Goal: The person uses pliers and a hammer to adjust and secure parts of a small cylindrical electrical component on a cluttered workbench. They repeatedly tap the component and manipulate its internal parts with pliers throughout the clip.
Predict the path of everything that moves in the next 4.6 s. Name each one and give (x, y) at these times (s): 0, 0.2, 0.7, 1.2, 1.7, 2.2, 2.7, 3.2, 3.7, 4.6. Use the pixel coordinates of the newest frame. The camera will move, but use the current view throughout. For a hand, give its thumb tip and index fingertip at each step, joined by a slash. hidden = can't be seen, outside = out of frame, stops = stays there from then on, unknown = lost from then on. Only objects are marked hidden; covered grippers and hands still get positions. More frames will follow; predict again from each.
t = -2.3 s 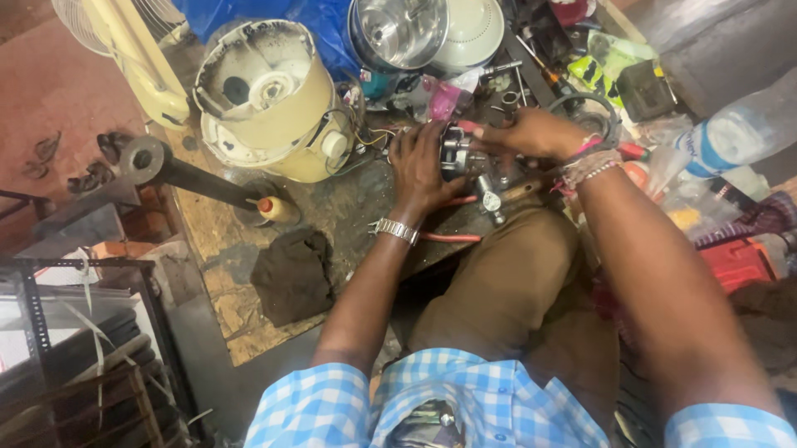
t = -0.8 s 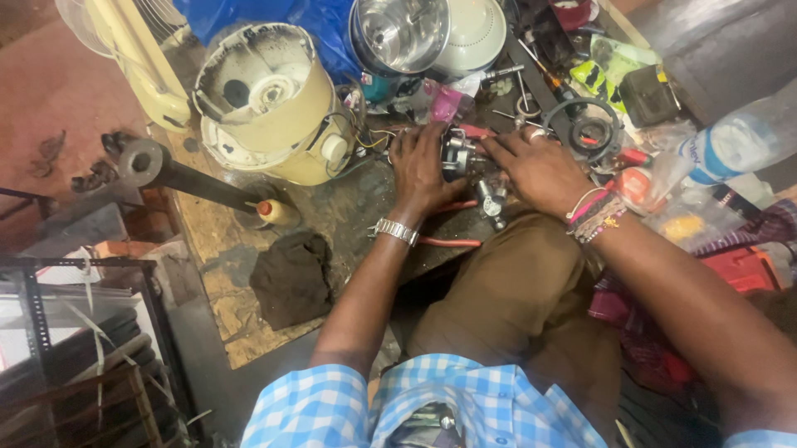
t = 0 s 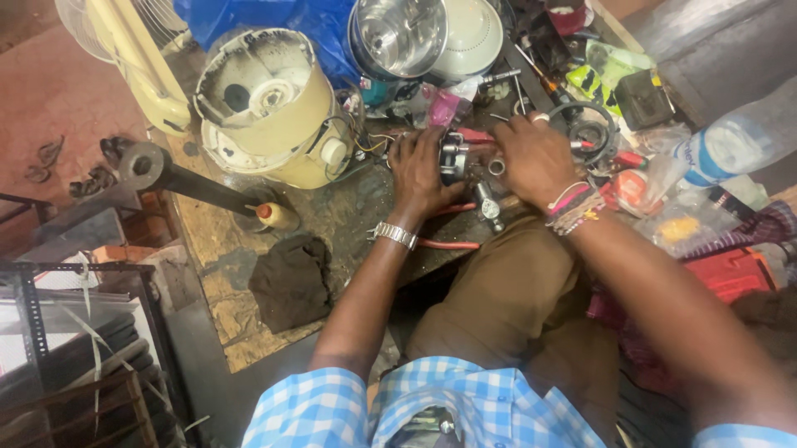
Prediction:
right hand: (491, 156)/(494, 135) (476, 145)/(493, 137) (483, 127)/(511, 154) (514, 164)/(502, 142) (496, 167)/(488, 133) (471, 135)/(492, 169) (501, 160)/(501, 137) (490, 162)/(476, 136) (475, 142)/(481, 153) (496, 162)/(475, 131)

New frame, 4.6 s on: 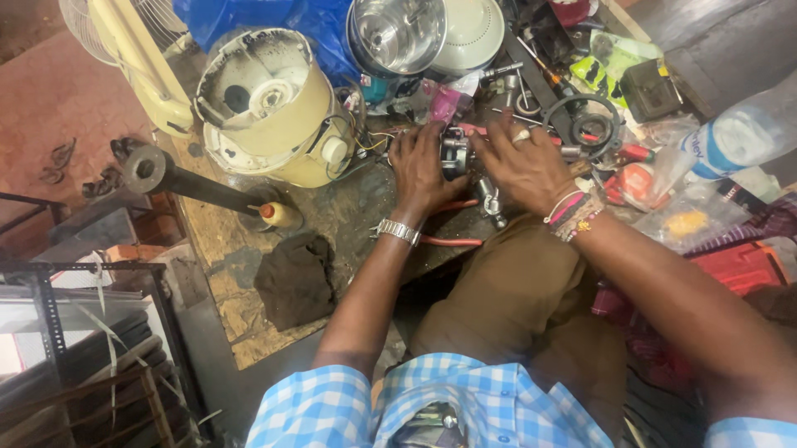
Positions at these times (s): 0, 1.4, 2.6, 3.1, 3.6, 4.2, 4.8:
right hand: (498, 159)/(476, 128) (504, 153)/(484, 128) (476, 147)/(491, 156) (501, 155)/(485, 128) (503, 155)/(479, 128) (512, 157)/(497, 137) (497, 156)/(480, 128)

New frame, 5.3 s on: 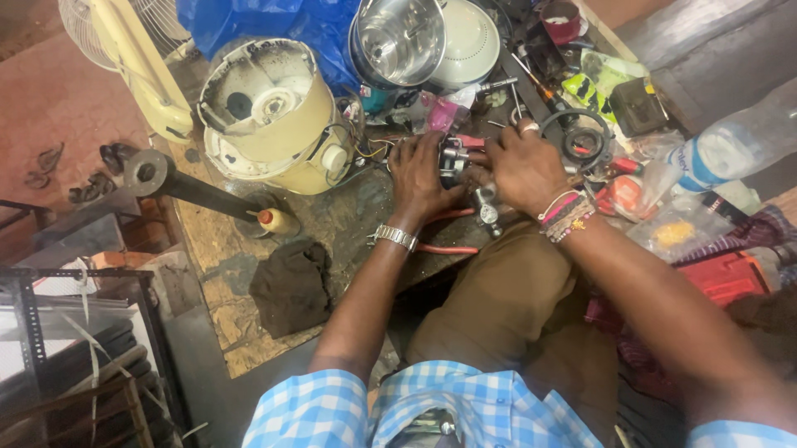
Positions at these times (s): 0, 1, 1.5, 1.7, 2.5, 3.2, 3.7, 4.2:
right hand: (472, 173)/(494, 151) (471, 181)/(480, 149) (479, 134)/(502, 166) (475, 133)/(495, 170) (499, 167)/(478, 143) (482, 171)/(489, 149) (496, 169)/(512, 161) (496, 166)/(475, 139)

